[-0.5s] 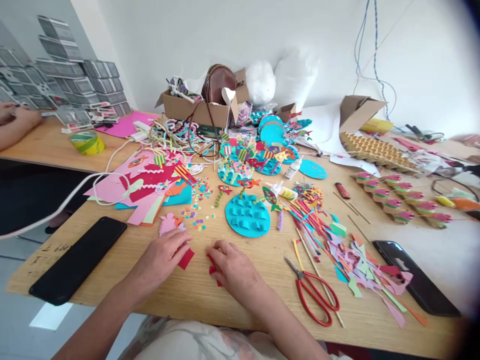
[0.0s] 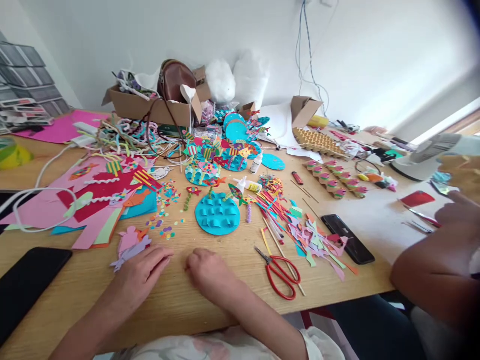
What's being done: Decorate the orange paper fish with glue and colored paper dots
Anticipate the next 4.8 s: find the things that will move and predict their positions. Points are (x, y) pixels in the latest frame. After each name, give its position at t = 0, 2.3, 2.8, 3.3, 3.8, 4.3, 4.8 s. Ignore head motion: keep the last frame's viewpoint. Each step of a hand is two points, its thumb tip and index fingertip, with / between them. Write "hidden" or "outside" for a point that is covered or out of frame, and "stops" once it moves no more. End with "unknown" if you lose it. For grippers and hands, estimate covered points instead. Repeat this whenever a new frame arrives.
right hand: (194, 266)/(189, 269) (277, 178)/(280, 177) (285, 191)/(283, 193) (244, 260)/(241, 266) (223, 285)/(219, 293) (216, 287)/(214, 296) (266, 265)/(264, 268)

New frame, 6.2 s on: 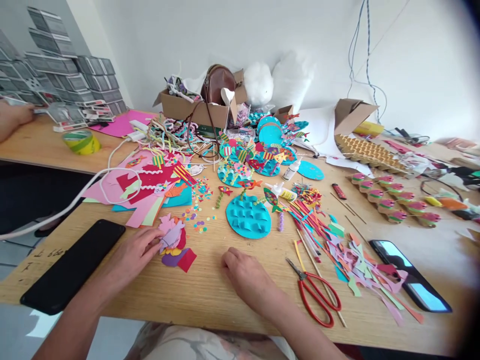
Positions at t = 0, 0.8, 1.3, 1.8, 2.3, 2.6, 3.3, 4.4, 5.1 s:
lavender paper fish: (171, 237) (171, 236) (170, 235) (174, 233) (206, 258) (224, 267) (247, 269) (253, 260) (253, 262)
left hand: (164, 241)/(166, 236) (163, 245)/(165, 239) (162, 240)/(166, 228) (166, 232)/(171, 225) (197, 255)/(201, 253) (210, 263)/(220, 257) (237, 265)/(239, 274) (239, 258)/(246, 262) (239, 258)/(244, 261)
right hand: (229, 265)/(224, 268) (184, 226)/(175, 223) (182, 225)/(177, 224) (191, 228)/(186, 233) (220, 255)/(215, 258) (242, 267)/(238, 270) (263, 268)/(256, 269) (270, 267)/(265, 261) (322, 299)/(314, 291)

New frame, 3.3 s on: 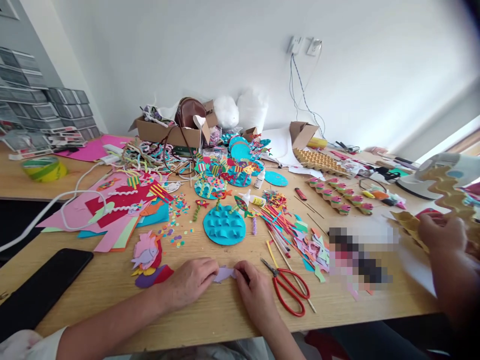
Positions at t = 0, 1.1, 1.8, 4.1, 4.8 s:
lavender paper fish: (223, 274) (227, 264) (227, 266) (222, 265) (223, 271)
white glue bottle: (260, 178) (260, 178) (260, 178) (272, 169) (290, 205)
red-handled scissors: (286, 284) (286, 284) (285, 285) (315, 287) (315, 287)
left hand: (214, 273)/(217, 281) (215, 265)/(222, 267) (215, 264)/(220, 267) (207, 270)/(216, 278) (209, 270)/(215, 278)
right hand: (238, 271)/(233, 274) (245, 269)/(240, 264) (294, 292)/(287, 286) (266, 172)/(267, 172) (279, 212)/(281, 204)

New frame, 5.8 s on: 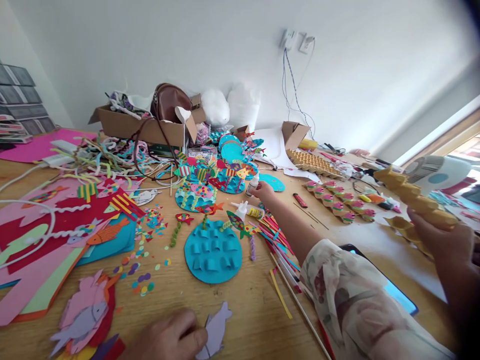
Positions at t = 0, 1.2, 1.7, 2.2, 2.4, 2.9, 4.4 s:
lavender paper fish: hidden (208, 333) outside outside outside (204, 353) (209, 337)
right hand: (253, 184)/(254, 185) (220, 329)/(215, 330) (216, 340)/(211, 344) (258, 343)/(249, 345) (288, 316)/(283, 323) (275, 247)/(271, 249) (224, 317)/(216, 324)

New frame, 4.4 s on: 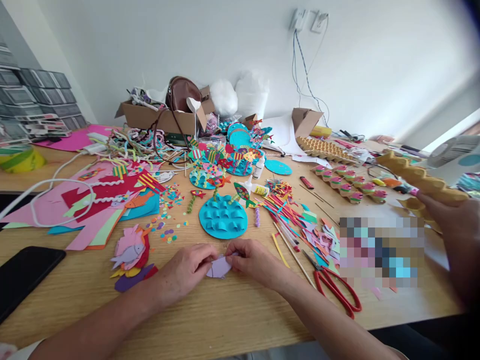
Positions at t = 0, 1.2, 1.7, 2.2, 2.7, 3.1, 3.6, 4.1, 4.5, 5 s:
lavender paper fish: (220, 267) (220, 270) (224, 268) (225, 266) (224, 266) (218, 272) (221, 281) stops
white glue bottle: (259, 167) (259, 167) (259, 167) (259, 168) (274, 156) (278, 207) (241, 259) (237, 253) (245, 261) (265, 254)
left hand: (210, 263)/(217, 266) (213, 274)/(214, 284) (215, 278)/(219, 284) (219, 277)/(215, 282) (216, 279)/(217, 281) (218, 262)/(223, 266) (237, 250)/(239, 241) (232, 241)/(232, 237) (235, 246)/(235, 244) (201, 275)/(215, 279)
right hand: (231, 260)/(225, 265) (232, 252)/(227, 252) (264, 179)/(269, 173) (253, 173)/(257, 171) (267, 159)/(270, 159) (272, 219)/(270, 211) (239, 276)/(241, 255) (236, 276)/(243, 243) (240, 284)/(253, 255) (258, 256)/(259, 245)

